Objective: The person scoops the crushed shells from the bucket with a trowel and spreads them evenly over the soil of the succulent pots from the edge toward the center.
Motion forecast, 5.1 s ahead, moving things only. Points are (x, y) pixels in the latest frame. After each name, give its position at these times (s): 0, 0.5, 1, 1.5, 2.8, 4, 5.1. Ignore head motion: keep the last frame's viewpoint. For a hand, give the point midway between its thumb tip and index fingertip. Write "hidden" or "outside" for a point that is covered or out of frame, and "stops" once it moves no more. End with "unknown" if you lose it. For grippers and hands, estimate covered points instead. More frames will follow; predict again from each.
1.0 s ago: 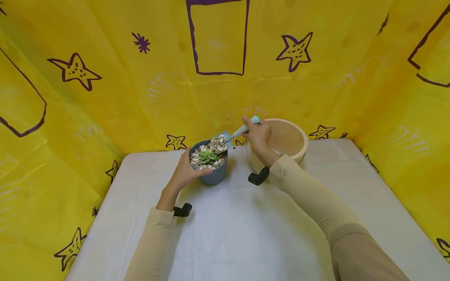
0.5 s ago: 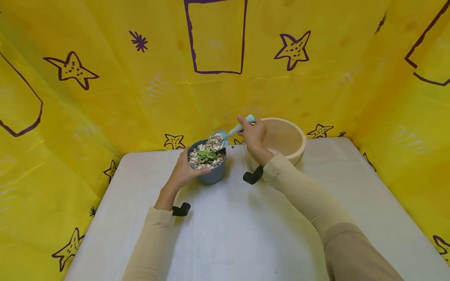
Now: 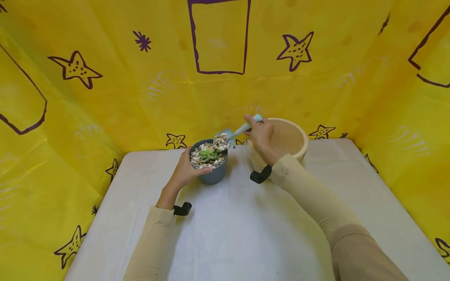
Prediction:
light blue trowel: (236, 133) (238, 133) (239, 131) (235, 132) hidden (228, 131) (221, 128)

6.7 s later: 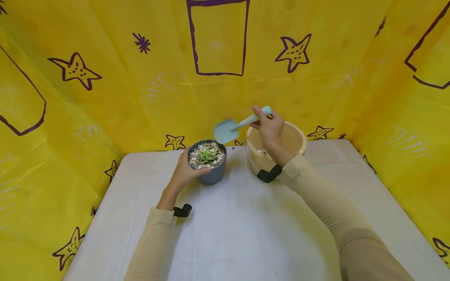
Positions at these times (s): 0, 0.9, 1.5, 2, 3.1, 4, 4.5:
light blue trowel: (240, 125) (263, 118) (279, 119) (282, 125) (275, 138) (276, 144) (278, 147)
right hand: (253, 109) (280, 99) (297, 99) (296, 104) (281, 122) (285, 127) (293, 129)

